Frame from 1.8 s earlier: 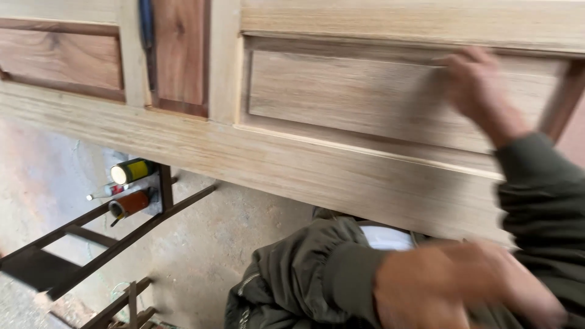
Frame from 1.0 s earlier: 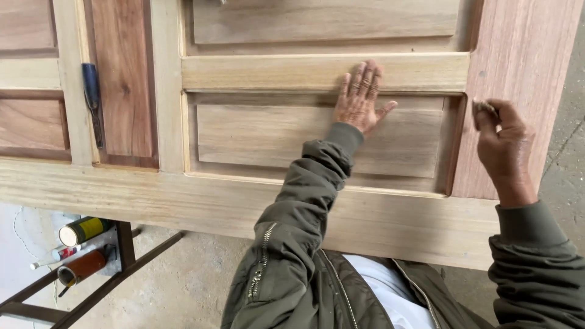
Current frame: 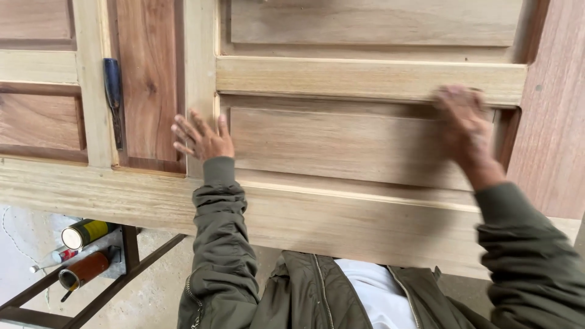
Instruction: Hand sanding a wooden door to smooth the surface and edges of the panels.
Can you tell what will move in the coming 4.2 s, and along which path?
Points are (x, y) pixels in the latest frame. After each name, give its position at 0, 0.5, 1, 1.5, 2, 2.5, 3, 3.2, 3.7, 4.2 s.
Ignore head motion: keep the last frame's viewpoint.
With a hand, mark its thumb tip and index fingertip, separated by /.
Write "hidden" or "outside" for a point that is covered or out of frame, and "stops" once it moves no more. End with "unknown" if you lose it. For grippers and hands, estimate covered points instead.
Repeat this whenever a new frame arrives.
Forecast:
small folded piece of sandpaper: (466, 91) (265, 75) (439, 79) (519, 76) (466, 73) (383, 72) (237, 79) (266, 83) (250, 89) (248, 83)
left hand: (222, 116)/(191, 110) (210, 120)/(183, 114) (210, 120)/(184, 115) (212, 117)/(184, 111) (211, 120)/(183, 115) (213, 131)/(185, 120) (213, 144)/(184, 124) stops
right hand: (443, 114)/(434, 96) (260, 97)/(247, 84) (411, 98)/(403, 82) (498, 86)/(497, 70) (457, 90)/(450, 70) (374, 94)/(363, 75) (239, 99)/(222, 84) (259, 104)/(241, 93) (248, 104)/(232, 93) (240, 98)/(229, 90)

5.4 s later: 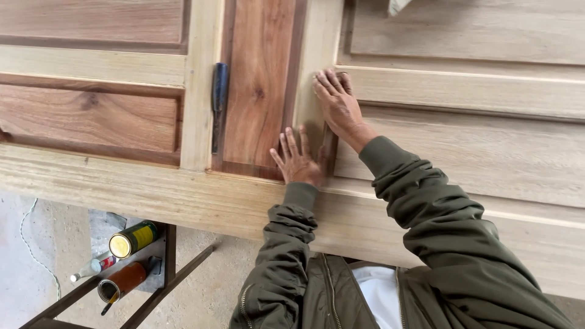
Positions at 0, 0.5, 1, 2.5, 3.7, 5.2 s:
small folded piece of sandpaper: (337, 77) (575, 103) (449, 90) hidden hidden (297, 177)
left hand: (325, 147)/(301, 125) (321, 148)/(301, 126) (329, 146)/(303, 124) (320, 157)/(292, 135) (292, 199)/(276, 174) (238, 189)/(228, 166)
right hand: (324, 98)/(315, 84) (553, 107)/(551, 92) (438, 110)/(426, 89) (406, 97)/(400, 81) (301, 168)/(293, 157) (300, 182)/(294, 168)

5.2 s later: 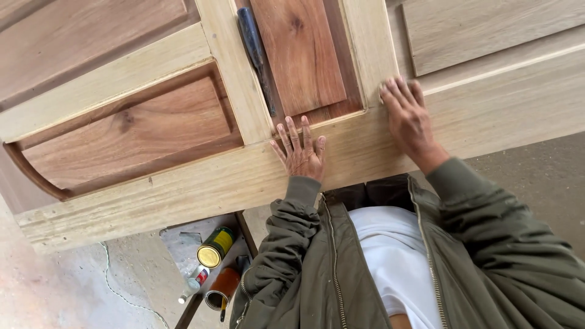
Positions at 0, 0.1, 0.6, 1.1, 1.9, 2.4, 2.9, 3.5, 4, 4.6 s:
small folded piece of sandpaper: (388, 93) (388, 91) (387, 81) (396, 92) (404, 83) (409, 85) (407, 50) (404, 48) (406, 67) (409, 87)
left hand: (322, 138)/(304, 119) (322, 138)/(303, 118) (293, 122)/(275, 104) (294, 120)/(277, 102) (294, 121)/(278, 104) (295, 121)/(278, 104) stops
right hand: (392, 98)/(381, 84) (384, 65)/(375, 51) (393, 87)/(382, 71) (397, 97)/(391, 79) (407, 86)/(405, 78) (405, 87)/(409, 80) (406, 51)/(403, 54) (403, 44)/(403, 47) unknown

